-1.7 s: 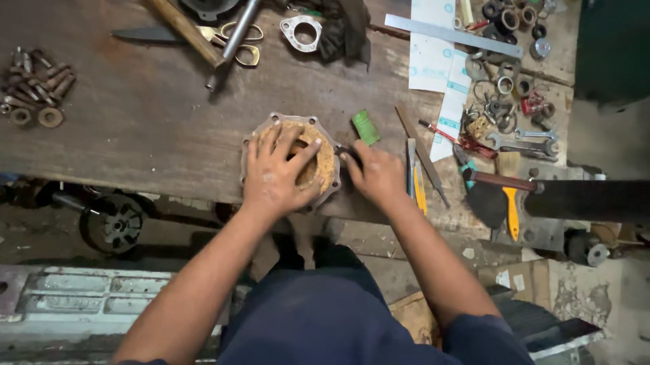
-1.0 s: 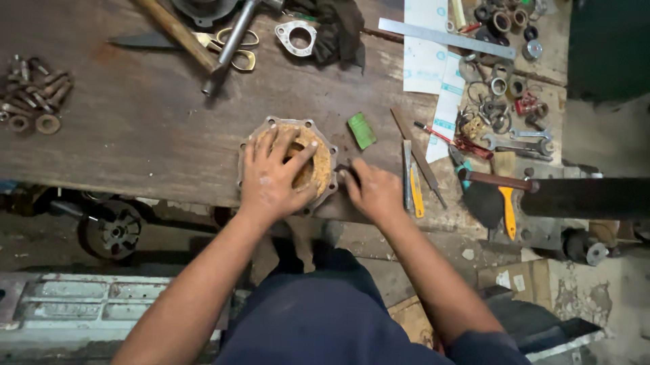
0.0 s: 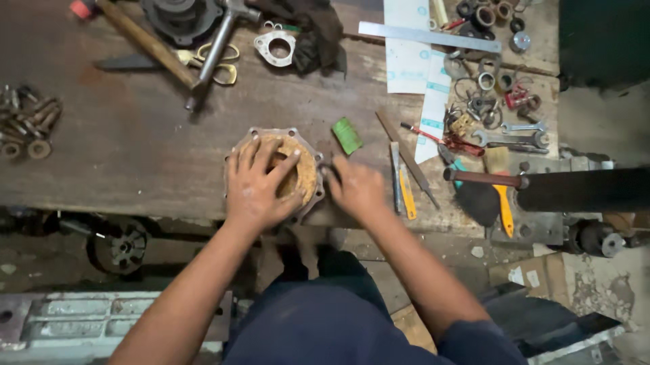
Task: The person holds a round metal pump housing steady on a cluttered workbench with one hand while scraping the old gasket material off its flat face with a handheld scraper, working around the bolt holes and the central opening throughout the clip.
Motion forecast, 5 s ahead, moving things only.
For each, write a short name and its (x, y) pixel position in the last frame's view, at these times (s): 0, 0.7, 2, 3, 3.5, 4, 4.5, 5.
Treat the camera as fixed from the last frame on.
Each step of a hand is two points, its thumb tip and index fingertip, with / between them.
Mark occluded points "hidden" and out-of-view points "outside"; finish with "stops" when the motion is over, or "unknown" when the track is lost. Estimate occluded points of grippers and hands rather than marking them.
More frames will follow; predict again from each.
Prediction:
round rusty metal pump housing: (274, 176) (298, 169) (278, 189) (270, 188) (272, 183) stops
dark handheld scraper: (329, 170) (347, 172) (333, 197) (325, 171) (331, 174) (340, 175) (365, 170) (339, 175)
left hand: (299, 191)/(295, 153) (324, 187)/(321, 150) (304, 210)/(301, 167) (301, 199)/(277, 157) (298, 202)/(287, 158) (306, 201)/(294, 159) (307, 198)/(295, 156) (303, 196)/(291, 152)
right hand: (322, 174)/(334, 169) (345, 173)/(355, 167) (330, 194)/(342, 191) (326, 173)/(334, 166) (331, 180)/(339, 176) (339, 181)/(345, 173) (352, 175)/(358, 166) (336, 178)/(342, 172)

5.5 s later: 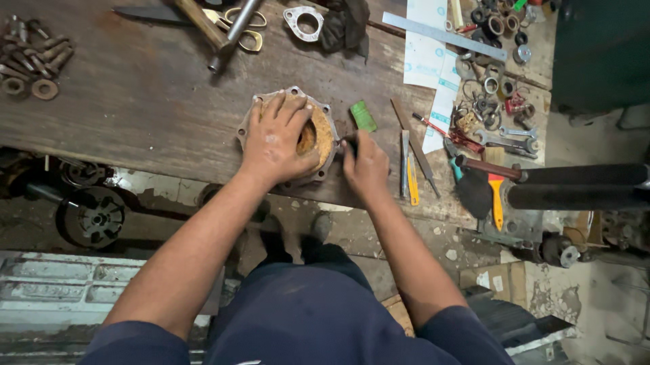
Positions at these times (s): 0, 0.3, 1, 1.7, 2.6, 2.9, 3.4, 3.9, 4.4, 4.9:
dark handheld scraper: (348, 141) (348, 144) (347, 144) (346, 143) (347, 126) (336, 125) (334, 124) (336, 125) (339, 137) (338, 146)
right hand: (344, 145)/(352, 142) (346, 146)/(353, 140) (344, 149)/(350, 143) (339, 149)/(348, 146) (339, 134)/(348, 123) (332, 133)/(339, 124) (336, 135)/(343, 124) (335, 138)/(343, 126) (334, 137)/(343, 130) (334, 141)/(342, 134)

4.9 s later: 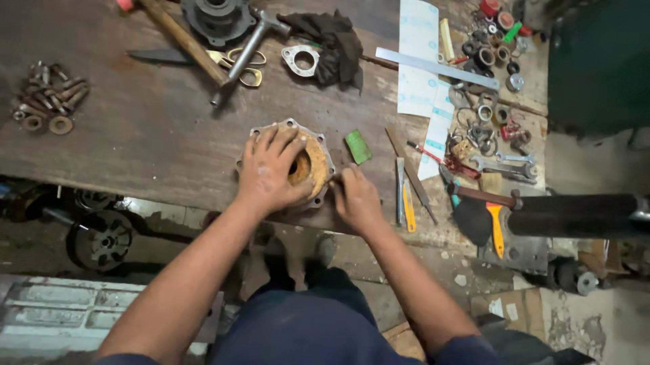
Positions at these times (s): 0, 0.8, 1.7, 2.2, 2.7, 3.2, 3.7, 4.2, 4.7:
dark handheld scraper: (337, 179) (333, 180) (339, 179) (335, 183) (336, 191) (342, 155) (333, 142) (333, 145) (352, 144)
right hand: (333, 175)/(341, 169) (330, 181)/(338, 172) (335, 183)/(343, 178) (331, 184)/(339, 176) (337, 188)/(344, 182) (343, 160)/(348, 145) (332, 150)/(334, 137) (332, 149)/(333, 138) (351, 148)/(357, 136)

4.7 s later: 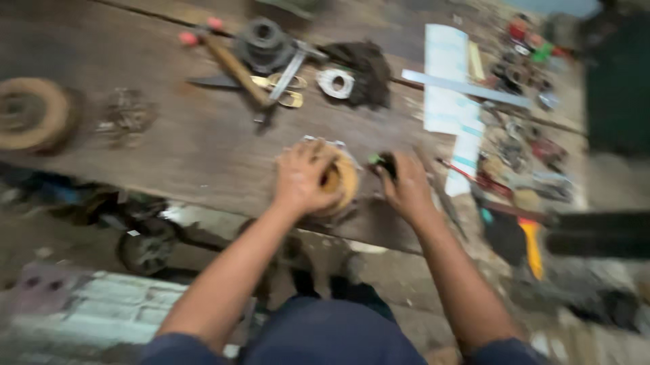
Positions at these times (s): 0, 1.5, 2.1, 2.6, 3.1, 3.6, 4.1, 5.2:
dark handheld scraper: (384, 165) (369, 197) (366, 192) (387, 201) (366, 176) (363, 174) (364, 177) (362, 190)
right hand: (383, 170)/(389, 159) (366, 199)/(373, 187) (366, 200)/(373, 191) (378, 203)/(383, 196) (363, 179)/(369, 169) (365, 185)/(371, 167) (364, 186)/(370, 178) (363, 196)/(368, 178)

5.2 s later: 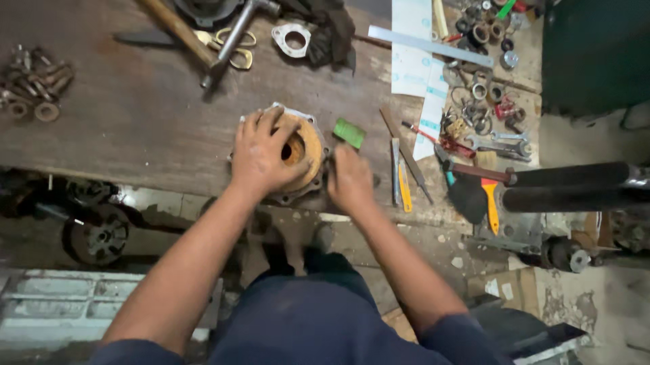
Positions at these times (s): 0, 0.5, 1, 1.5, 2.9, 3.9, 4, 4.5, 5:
dark handheld scraper: (331, 161) (331, 162) (334, 162) (332, 163) (327, 156) (328, 144) (324, 154) (336, 147) (314, 133)
left hand: (307, 163)/(296, 124) (306, 162)/(294, 123) (306, 161)/(294, 123) (306, 162)/(294, 123) (292, 174)/(306, 130) (302, 163)/(304, 126) (301, 161)/(302, 125) stops
right hand: (333, 167)/(337, 148) (332, 166)/(340, 147) (333, 165)/(341, 156) (331, 165)/(338, 157) (327, 161)/(333, 156) (328, 151)/(332, 141) (327, 154)/(327, 143) (335, 152)/(329, 141) (320, 144)/(320, 135)

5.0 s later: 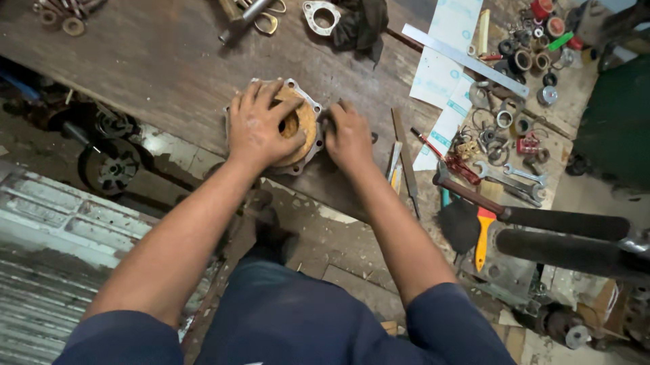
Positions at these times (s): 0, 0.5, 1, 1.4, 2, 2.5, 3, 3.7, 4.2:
dark handheld scraper: (326, 119) (329, 127) (331, 135) (331, 139) stops
right hand: (329, 131)/(330, 123) (333, 137)/(333, 121) (332, 141)/(337, 124) (333, 143)/(334, 133) (331, 146)/(335, 132) (333, 145)/(336, 135) (334, 149)/(337, 135) (333, 146)/(339, 128) (335, 146)/(336, 133)

